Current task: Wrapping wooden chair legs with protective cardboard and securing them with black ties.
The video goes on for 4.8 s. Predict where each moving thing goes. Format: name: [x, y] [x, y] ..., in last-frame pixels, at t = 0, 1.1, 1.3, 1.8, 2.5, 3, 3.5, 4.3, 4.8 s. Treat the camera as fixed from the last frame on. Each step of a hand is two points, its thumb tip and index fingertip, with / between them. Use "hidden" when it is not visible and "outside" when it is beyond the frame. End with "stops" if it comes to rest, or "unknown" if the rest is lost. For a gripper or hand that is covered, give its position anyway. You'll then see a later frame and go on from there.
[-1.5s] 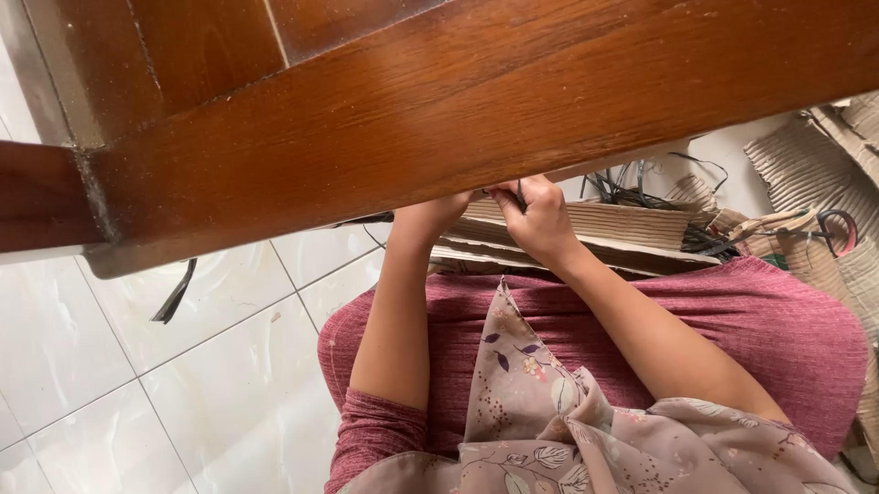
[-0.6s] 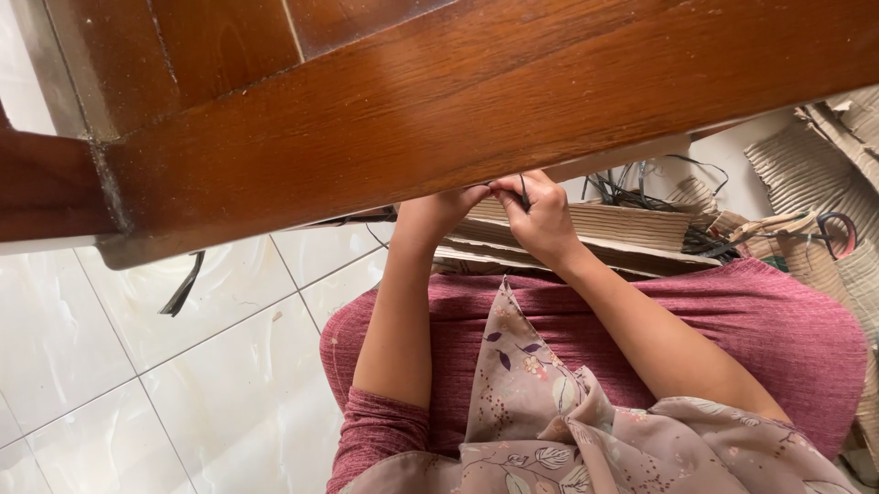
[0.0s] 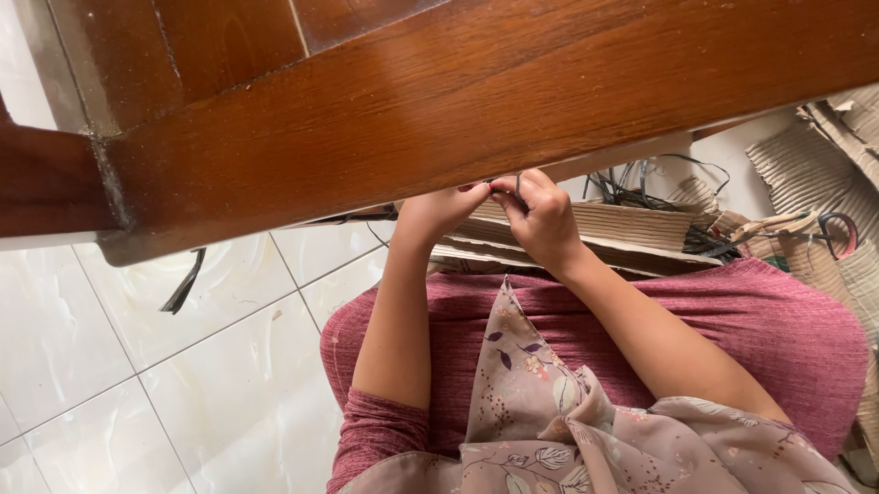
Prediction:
black plastic tie: [508, 184] [506, 185] [503, 184] [502, 184] [500, 177] [492, 175] stops
stack of corrugated cardboard strips: [595, 237] [595, 237] [595, 237] [595, 237] [595, 237] [595, 237] [567, 253] [545, 217] [553, 258]
left hand: [489, 184]/[478, 193] [492, 194]/[491, 183] [496, 202]/[489, 192] [494, 196]/[488, 185] [475, 180]/[472, 180] [483, 215]/[467, 181] [545, 317]/[551, 299] [558, 308]/[567, 298] [558, 290]/[562, 248]
right hand: [494, 193]/[493, 186] [500, 190]/[494, 193] [501, 189]/[497, 192] [499, 188]/[497, 188] [503, 190]/[499, 192] [548, 281]/[548, 263] [624, 318]/[628, 295] [594, 222]/[594, 221] [593, 266]/[594, 253]

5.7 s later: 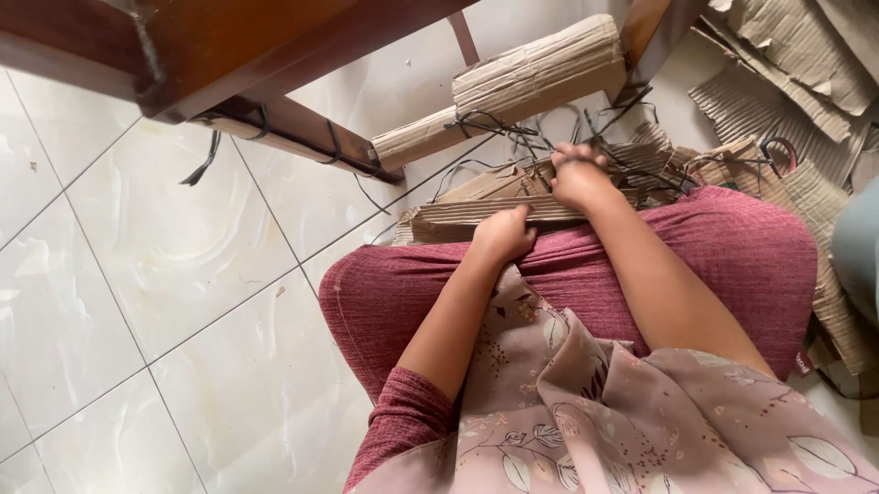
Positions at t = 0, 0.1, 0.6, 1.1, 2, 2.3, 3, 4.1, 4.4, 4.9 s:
black plastic tie: hidden hidden [510, 173] [526, 166] [478, 115] [497, 108] [512, 120] [507, 120] [531, 120] [526, 109]
stack of corrugated cardboard strips: [529, 209] [531, 209] [510, 211] stops
left hand: [533, 230]/[530, 211] [525, 210]/[517, 190] [505, 189]/[486, 178] [510, 191]/[511, 187] [440, 96]/[438, 89] [468, 107]/[456, 81] [503, 118]/[510, 93] [508, 112]/[494, 75] [516, 118]/[507, 80] [517, 121]/[517, 85]
right hand: [554, 185]/[553, 166] [552, 196]/[549, 183] [555, 222]/[546, 201] [558, 196]/[554, 168] [498, 136]/[493, 136] [513, 124]/[509, 123] [510, 126]/[506, 130] [504, 131]/[499, 131] [513, 125]/[504, 129] [526, 119]/[519, 119]

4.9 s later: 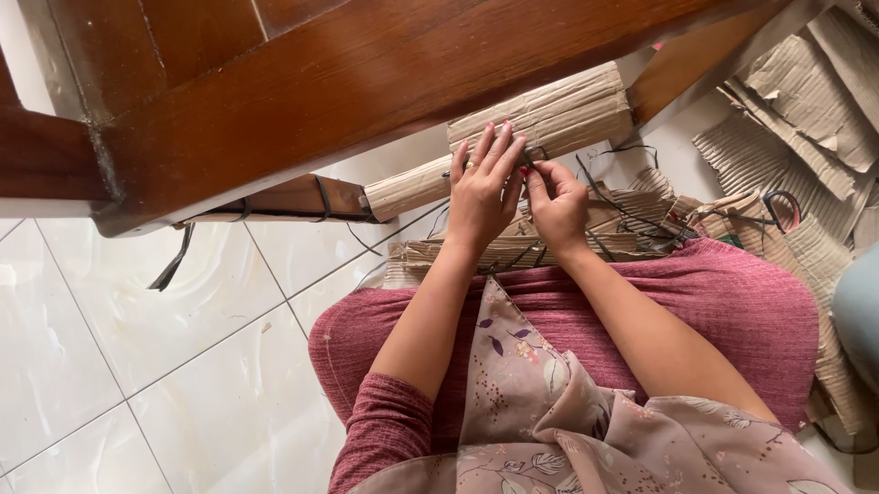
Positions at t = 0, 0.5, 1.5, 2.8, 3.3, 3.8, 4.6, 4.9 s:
black plastic tie: [533, 158] [530, 164] [500, 175] [531, 167] [532, 174] [526, 174] [536, 148] [530, 150]
folded cardboard sleeve: [541, 118] [539, 118] [546, 121] [557, 144] [552, 143] [547, 145] [540, 139] [540, 139]
left hand: [524, 170]/[526, 137] [524, 166]/[523, 166] [497, 134]/[492, 128] [531, 136]/[520, 128] [530, 112]/[523, 113] [527, 97]/[524, 104] [498, 223]/[499, 218] [524, 167]/[537, 138]
right hand: [533, 169]/[526, 168] [520, 168]/[514, 179] [496, 192]/[495, 195] [545, 168]/[549, 175] [546, 186]/[542, 180] [528, 184]/[521, 186] [563, 170]/[553, 171] [545, 182]/[539, 186]

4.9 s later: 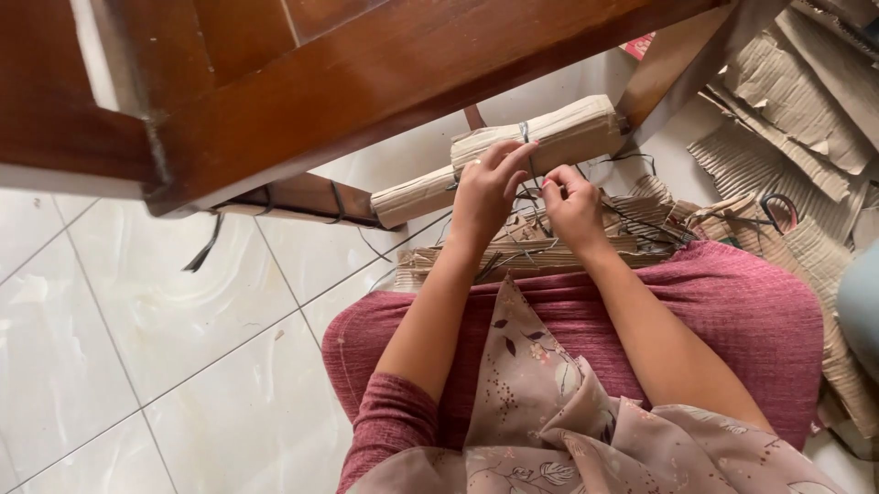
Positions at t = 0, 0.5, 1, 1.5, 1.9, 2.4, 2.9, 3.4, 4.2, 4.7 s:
black plastic tie: [530, 155] [529, 173] [531, 183] [540, 165] [534, 163] [522, 159] [528, 168] stops
left hand: [525, 172]/[536, 143] [526, 167]/[527, 163] [525, 159]/[528, 156] [529, 169]/[534, 166] [534, 175]/[534, 173] [533, 165]/[528, 164] [535, 174]/[532, 168] [530, 168]/[526, 167] [534, 168]/[531, 168] [526, 163]/[524, 164]
right hand: [546, 186]/[540, 190] [546, 186]/[548, 190] [533, 226]/[538, 224] [556, 167]/[550, 177] [539, 162]/[536, 165] [535, 188]/[529, 180] [541, 171]/[543, 168] [538, 167]/[535, 165] [543, 157]/[555, 169] [531, 167]/[549, 172]

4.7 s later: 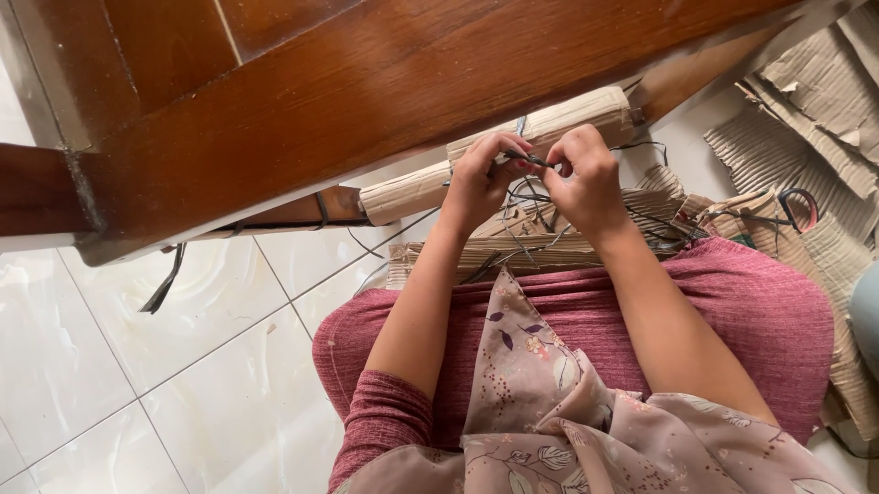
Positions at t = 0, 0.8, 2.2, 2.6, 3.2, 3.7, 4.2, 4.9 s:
left hand: [529, 158]/[526, 160] [534, 161]/[528, 162] [514, 155]/[517, 155] [514, 154]/[518, 153] [499, 144]/[508, 147] [488, 158]/[495, 160] [493, 150]/[501, 150] [490, 145]/[497, 151]
right hand: [534, 159]/[553, 165] [548, 161]/[560, 164] [536, 183]/[557, 187] [539, 170]/[553, 189] [536, 175]/[550, 195] [537, 181]/[555, 194] [528, 178]/[545, 197] [532, 169]/[543, 198]

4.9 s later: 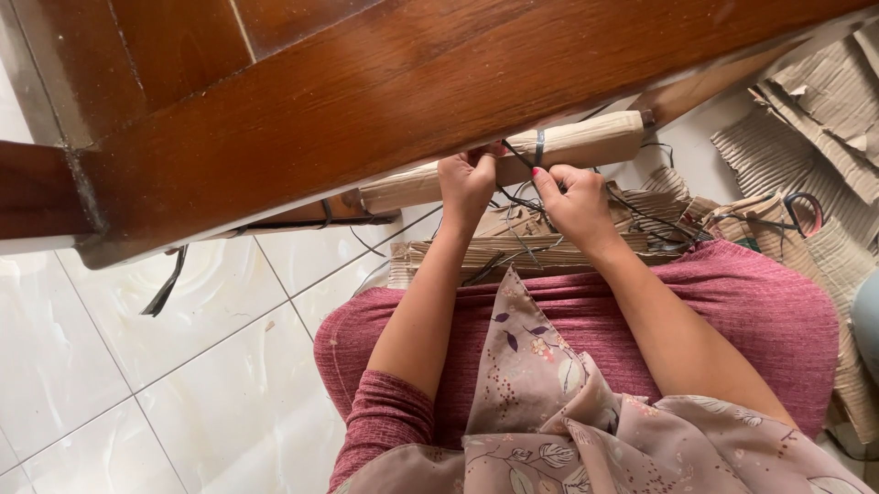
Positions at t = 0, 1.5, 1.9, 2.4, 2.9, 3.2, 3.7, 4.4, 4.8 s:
left hand: [496, 146]/[503, 152] [516, 158]/[517, 161] [491, 148]/[500, 153] [516, 151]/[510, 151] [521, 165]/[518, 165] [523, 180]/[522, 169] [510, 158]/[515, 162] [527, 169]/[525, 170] [527, 173]/[521, 160]
right hand: [537, 170]/[548, 200] [529, 172]/[544, 200] [528, 170]/[546, 199] [520, 189]/[537, 203] [519, 177]/[543, 201] [530, 168]/[550, 199] [527, 168]/[548, 198] [524, 175]/[541, 206] [537, 172]/[558, 203]

